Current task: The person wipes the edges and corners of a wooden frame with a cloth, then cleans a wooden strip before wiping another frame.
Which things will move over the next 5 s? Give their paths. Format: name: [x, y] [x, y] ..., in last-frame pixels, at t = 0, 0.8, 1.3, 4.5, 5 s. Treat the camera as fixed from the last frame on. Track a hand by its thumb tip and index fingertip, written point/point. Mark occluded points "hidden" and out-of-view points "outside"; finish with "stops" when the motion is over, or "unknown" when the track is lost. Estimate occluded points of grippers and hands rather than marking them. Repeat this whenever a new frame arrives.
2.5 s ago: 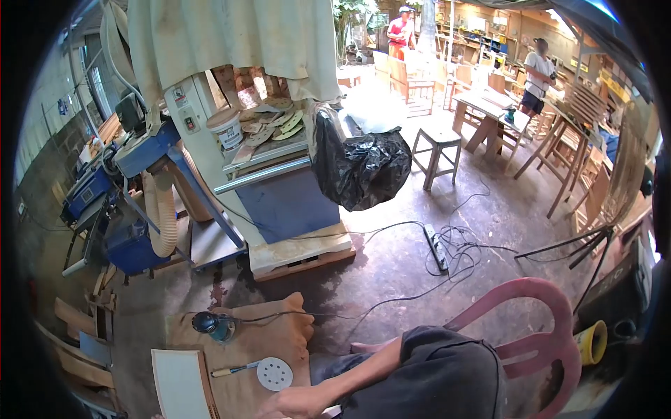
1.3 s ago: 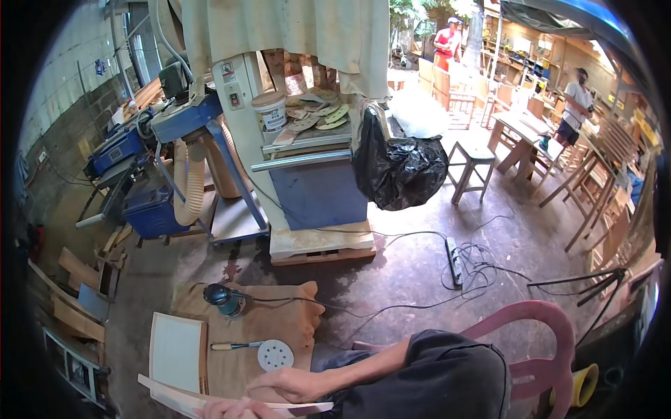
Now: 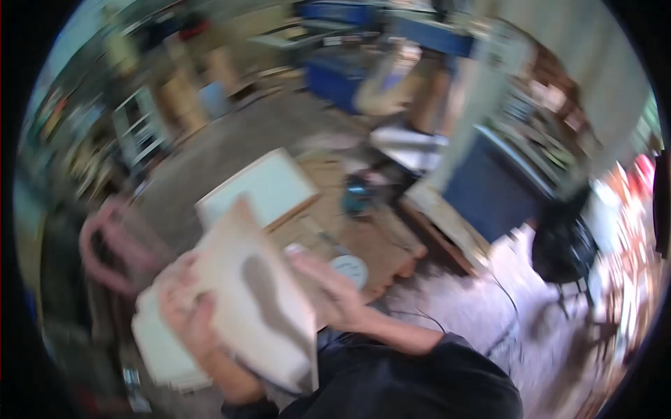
light wooden tray frame: [257, 299] [222, 299] [216, 304] [342, 282] [333, 281]
white round sanding pad: [297, 251] [214, 264] [216, 276] [305, 257] [301, 259]
left hand: [204, 299]/[187, 269] [229, 311]/[190, 262] [225, 307]/[191, 260] [293, 298]/[234, 243] [284, 299]/[223, 243]
right hand: [320, 286]/[296, 261] [228, 286]/[188, 267] [229, 295]/[187, 259] [260, 299]/[242, 264] [257, 303]/[240, 262]

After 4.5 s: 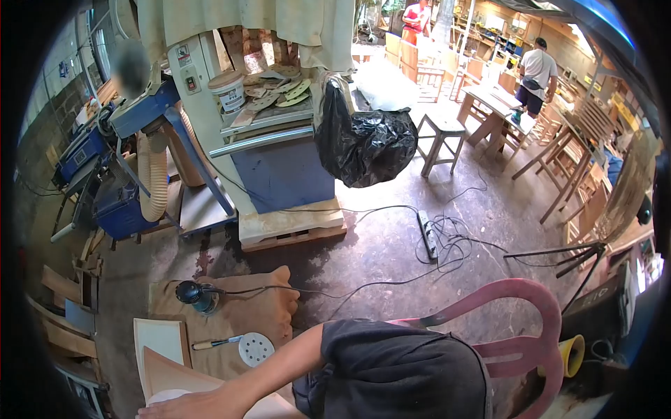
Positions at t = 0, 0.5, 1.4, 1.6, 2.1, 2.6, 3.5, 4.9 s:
light wooden tray frame: [204, 390] [205, 393] [199, 400] [204, 403] [219, 410] [214, 405] outside outside
white round sanding pad: [170, 399] [174, 400] [169, 413] outside [161, 402] outside outside outside

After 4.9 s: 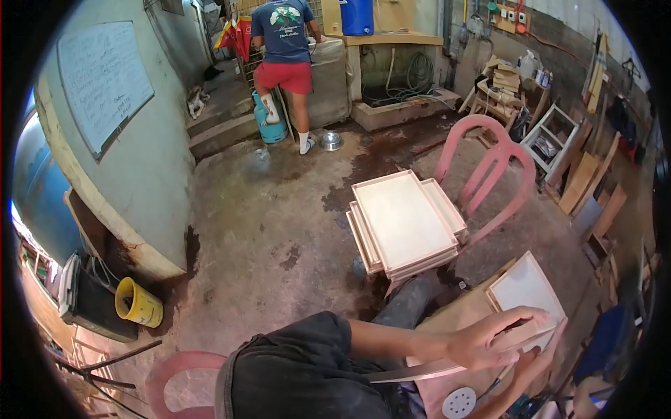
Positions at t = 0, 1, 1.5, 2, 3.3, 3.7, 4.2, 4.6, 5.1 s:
light wooden tray frame: [477, 354] [466, 368] [474, 364] [541, 366] [480, 374] [479, 370] [473, 359] stops
white round sanding pad: [540, 344] hidden hidden hidden hidden hidden [552, 355] [548, 353] [542, 351]
left hand: [516, 360]/[542, 320] [519, 364]/[532, 353] [522, 360]/[531, 351] [528, 374]/[537, 353] [499, 386]/[498, 379] [499, 382]/[498, 377] [504, 359]/[501, 361] [504, 366]/[500, 366] [499, 360]/[496, 365]
right hand: [535, 343]/[567, 316] [526, 355]/[561, 334] [520, 360]/[559, 338] [534, 362]/[567, 341] [543, 354]/[561, 346] [534, 361]/[549, 356] [546, 350]/[569, 331] stops

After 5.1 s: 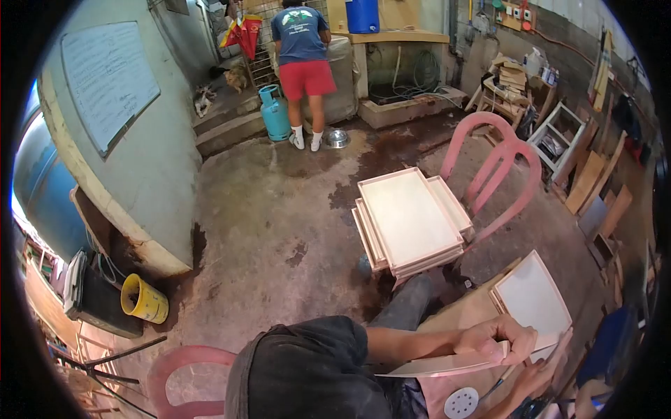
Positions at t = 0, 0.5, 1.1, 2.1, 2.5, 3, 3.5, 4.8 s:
light wooden tray frame: [472, 362] [460, 359] [513, 344] [475, 358] [479, 360] [475, 360] [481, 356] [532, 383]
white round sanding pad: [545, 352] [541, 348] [521, 352] [519, 364] [497, 383] [503, 374] [546, 347] [541, 379]
left hand: [499, 359]/[498, 364] [499, 353]/[502, 356] [507, 357]/[543, 320] [495, 362]/[539, 302] [498, 371]/[542, 317] [501, 365]/[541, 314] [500, 377]/[509, 364] [507, 395]/[542, 364]
right hand: [549, 350]/[569, 333] [537, 339]/[567, 322] [510, 356]/[543, 324] [511, 362]/[544, 334] [504, 366]/[535, 339] [512, 361]/[542, 336] [546, 350]/[573, 330] [523, 380]/[558, 360]

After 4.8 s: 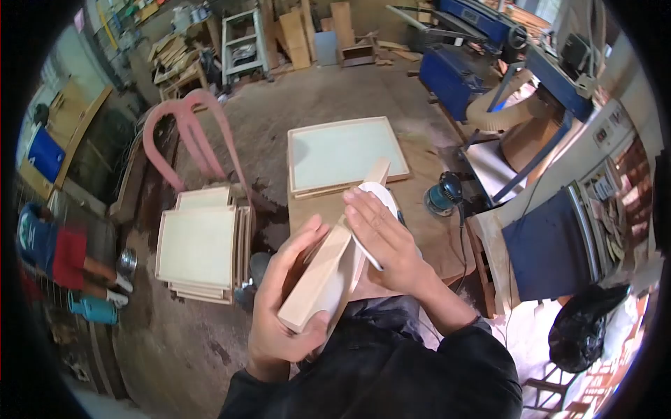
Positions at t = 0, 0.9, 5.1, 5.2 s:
light wooden tray frame: [335, 267] [443, 247] hidden hidden
white round sanding pad: [374, 218] [447, 231] hidden hidden
left hand: [329, 308]/[316, 245] [397, 274]/[399, 230] unknown
right hand: [367, 234]/[352, 197] [393, 284]/[426, 235] unknown

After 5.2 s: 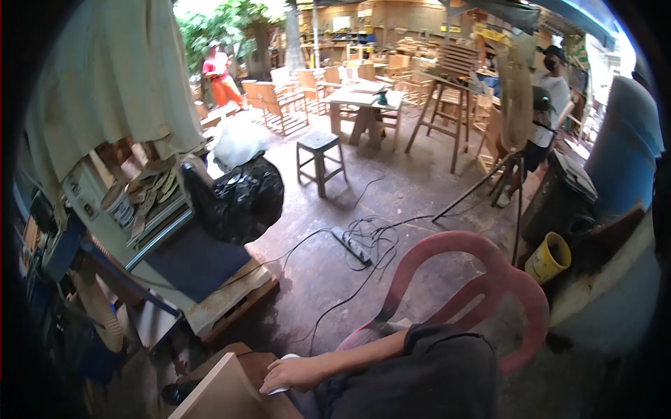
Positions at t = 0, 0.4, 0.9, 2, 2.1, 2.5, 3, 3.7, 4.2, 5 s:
light wooden tray frame: hidden [213, 411] [219, 393] [213, 391] [215, 391] [218, 394] [217, 390] [216, 407] [216, 408] [214, 413]
white round sanding pad: hidden [284, 382] [310, 337] [351, 338] [348, 337] [329, 317] [332, 330] [351, 338] [347, 334] [337, 327]

